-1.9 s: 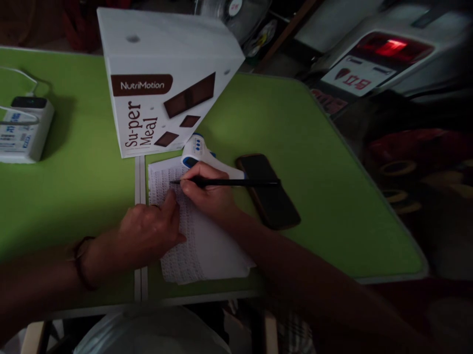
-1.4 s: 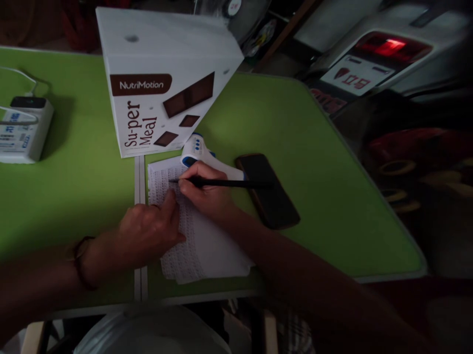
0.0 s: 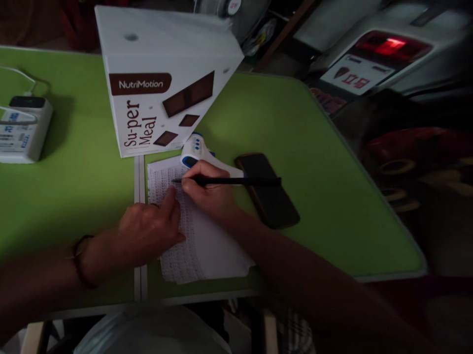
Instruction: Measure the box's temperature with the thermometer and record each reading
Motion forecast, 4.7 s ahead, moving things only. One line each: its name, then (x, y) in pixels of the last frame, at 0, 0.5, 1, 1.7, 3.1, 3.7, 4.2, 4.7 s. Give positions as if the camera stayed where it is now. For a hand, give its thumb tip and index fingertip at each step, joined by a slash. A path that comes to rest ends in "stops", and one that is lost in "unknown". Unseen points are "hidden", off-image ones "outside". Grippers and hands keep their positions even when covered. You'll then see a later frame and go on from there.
white NutriMotion Super Meal box: (163, 84) (163, 84) (163, 84) (163, 84) (163, 84) (163, 84) (173, 101) (181, 116)
white and blue infrared thermometer: (204, 155) (204, 155) (204, 155) (204, 155) (204, 155) (204, 155) (203, 156) (291, 138)
black pen: (226, 181) (226, 182) (223, 183) (225, 182) (231, 182) (195, 210) stops
left hand: (175, 233)/(172, 205) (175, 233)/(171, 205) (175, 233)/(172, 205) (174, 233)/(171, 206) (176, 234)/(171, 207) (145, 142)/(95, 98) unknown
right hand: (185, 180)/(188, 184) (184, 181)/(186, 185) (182, 184)/(185, 188) (184, 182)/(187, 185) (187, 181)/(189, 184) (188, 188)/(168, 186) (209, 169)/(210, 156) (225, 173)/(216, 165)

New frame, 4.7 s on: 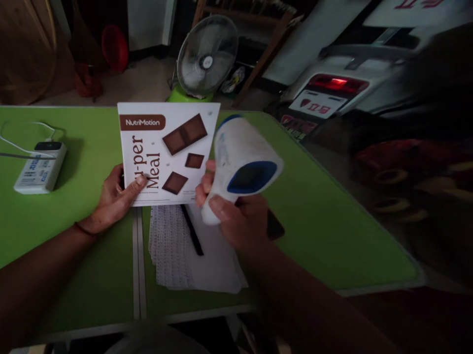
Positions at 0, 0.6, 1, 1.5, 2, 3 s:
white NutriMotion Super Meal box: (167, 153) (170, 159) (170, 160) (170, 159) (170, 159) (145, 139)
white and blue infrared thermometer: (236, 170) (198, 186) (197, 186) (194, 187) (192, 185) (200, 181)
left hand: (146, 177)/(140, 168) (154, 188)/(147, 176) (156, 187)/(148, 175) (156, 188)/(151, 174) (156, 187)/(150, 176) (139, 171)/(124, 157)
right hand: (201, 195)/(196, 189) (183, 202)/(178, 197) (184, 201)/(178, 192) (175, 203)/(174, 202) (174, 202)/(171, 195) (190, 191)/(197, 193)

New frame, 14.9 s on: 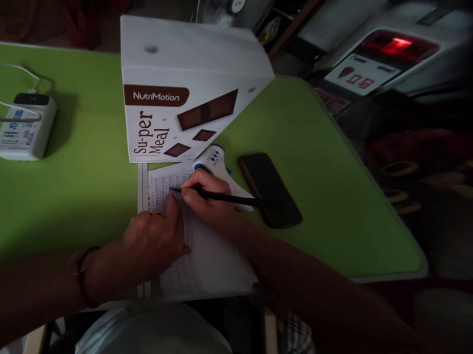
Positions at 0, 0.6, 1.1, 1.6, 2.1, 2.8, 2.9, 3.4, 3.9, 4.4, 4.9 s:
black pen: (224, 198) (227, 196) (230, 196) (232, 195) (230, 195) (225, 196) (225, 196) (229, 195) (232, 194) (233, 193) (200, 217)
left hand: (184, 244)/(177, 207) (184, 245)/(176, 208) (184, 246)/(176, 208) (184, 246)/(175, 208) (184, 246)/(176, 209) (184, 247)/(173, 213) (183, 246)/(172, 213) (184, 246)/(173, 212) (183, 246)/(173, 212) (184, 246)/(173, 213) (160, 172)/(154, 169)
right hand: (184, 190)/(186, 195) (186, 190)/(189, 194) (188, 190)/(191, 194) (189, 188)/(192, 193) (187, 189)/(189, 195) (184, 192)/(186, 196) (186, 191)/(187, 196) (187, 189)/(189, 195) (188, 190)/(191, 194) (190, 190)/(192, 195) (184, 195)/(173, 193)

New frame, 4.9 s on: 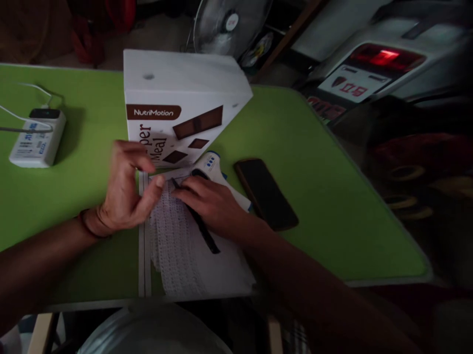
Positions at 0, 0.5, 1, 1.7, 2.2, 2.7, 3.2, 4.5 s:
white NutriMotion Super Meal box: (182, 110) (183, 119) (184, 126) (198, 143) (198, 144) (198, 142) (199, 142) (175, 122)
white and blue infrared thermometer: (215, 174) (217, 180) (308, 164) (245, 191) (244, 192) (239, 189) (234, 190) (218, 184)
black pen: (197, 218) (221, 267) stops
right hand: (184, 199)/(174, 198) (215, 192)/(221, 183) (245, 189)/(246, 170) (213, 207)/(199, 198) (214, 206)/(201, 205) (215, 205)/(201, 205) (207, 205)/(199, 200) (204, 198)/(207, 186)

